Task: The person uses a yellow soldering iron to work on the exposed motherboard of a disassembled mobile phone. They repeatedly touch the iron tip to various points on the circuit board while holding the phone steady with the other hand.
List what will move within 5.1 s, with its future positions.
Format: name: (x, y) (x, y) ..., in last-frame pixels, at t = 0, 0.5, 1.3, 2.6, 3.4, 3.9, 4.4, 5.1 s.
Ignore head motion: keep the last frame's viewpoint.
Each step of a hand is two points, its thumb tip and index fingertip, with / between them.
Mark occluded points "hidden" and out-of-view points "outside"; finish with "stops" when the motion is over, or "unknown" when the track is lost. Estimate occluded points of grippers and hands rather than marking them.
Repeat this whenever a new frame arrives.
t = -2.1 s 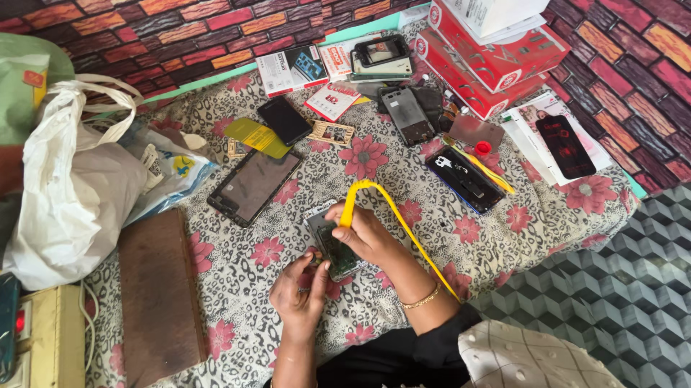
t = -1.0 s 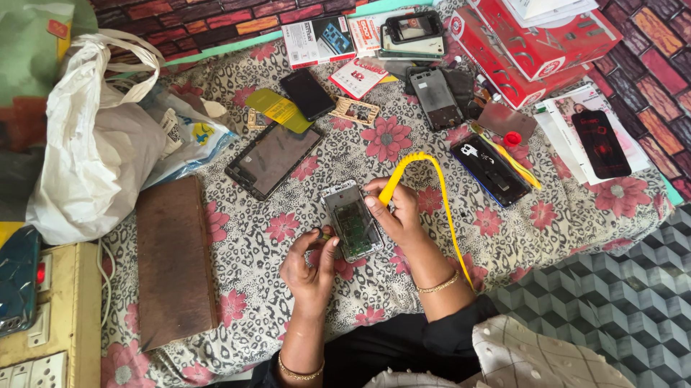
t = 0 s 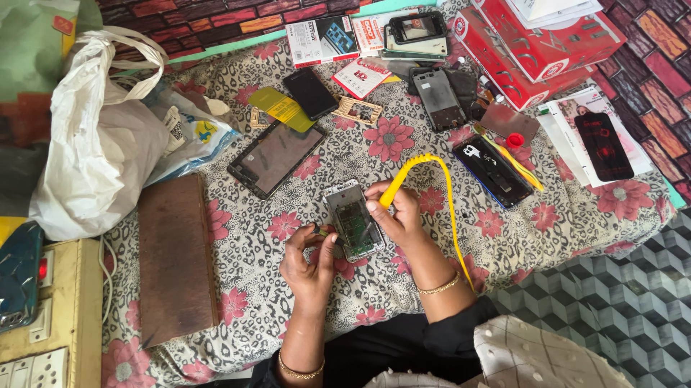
yellow soldering iron: (389, 195) (391, 193) (401, 193) (398, 192) (400, 192) stops
right hand: (369, 202)/(369, 194) (371, 199)/(372, 195) (382, 198)/(382, 196) (380, 194)/(380, 191) (384, 190)/(384, 188) (383, 190)/(384, 189) (384, 192)/(385, 192) (385, 197)/(385, 195)

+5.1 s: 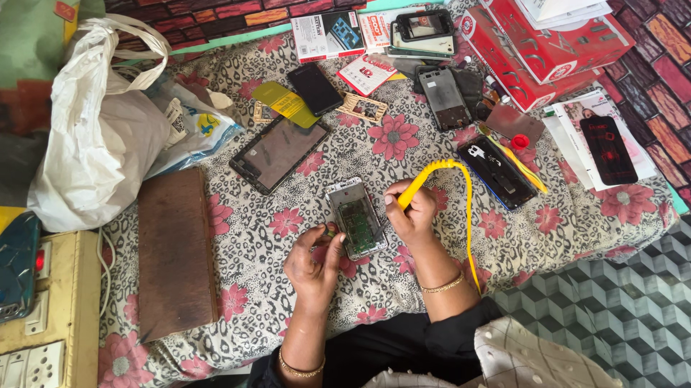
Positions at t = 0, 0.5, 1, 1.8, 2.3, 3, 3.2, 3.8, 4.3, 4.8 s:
yellow soldering iron: (407, 196) (406, 195) (405, 196) (404, 193) (406, 190) (405, 187) (406, 186) (405, 183) stops
right hand: (389, 196)/(389, 195) (389, 195)/(388, 195) (388, 196)/(388, 195) (386, 191)/(387, 188) (387, 188)/(388, 186) (386, 183)/(392, 181) (385, 182)/(391, 180) (384, 179)/(390, 178) (381, 178)/(389, 178) (378, 181)/(385, 180)

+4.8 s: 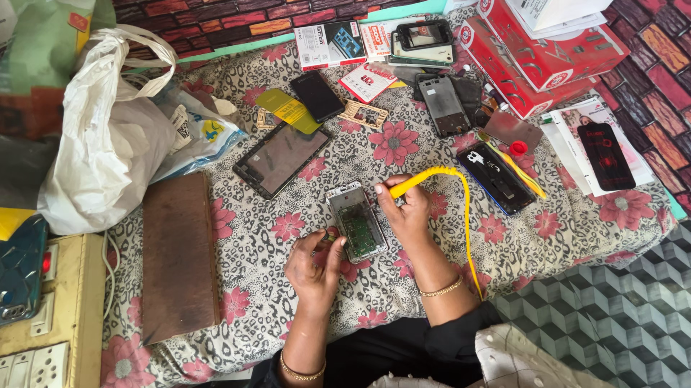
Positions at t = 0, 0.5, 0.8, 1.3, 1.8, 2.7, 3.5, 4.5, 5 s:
right hand: (379, 186)/(386, 185) (378, 186)/(386, 184) (378, 186)/(385, 184) (376, 187)/(384, 186) (378, 188)/(385, 187) (367, 197)/(375, 191) (377, 188)/(384, 187) (374, 189)/(380, 187) (379, 185)/(385, 183)

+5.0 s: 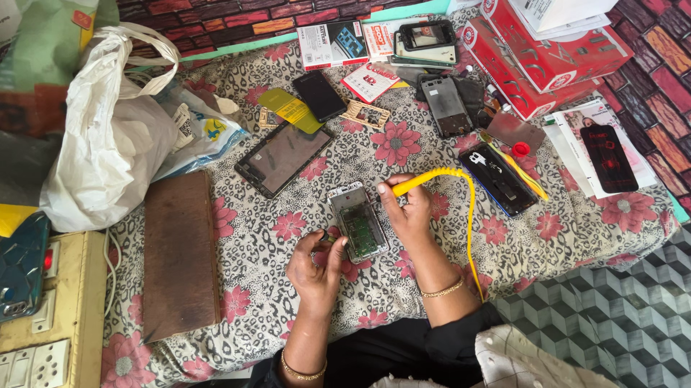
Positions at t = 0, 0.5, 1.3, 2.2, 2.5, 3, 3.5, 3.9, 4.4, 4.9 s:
right hand: (382, 186)/(387, 184) (379, 185)/(387, 182) (372, 190)/(382, 183) stops

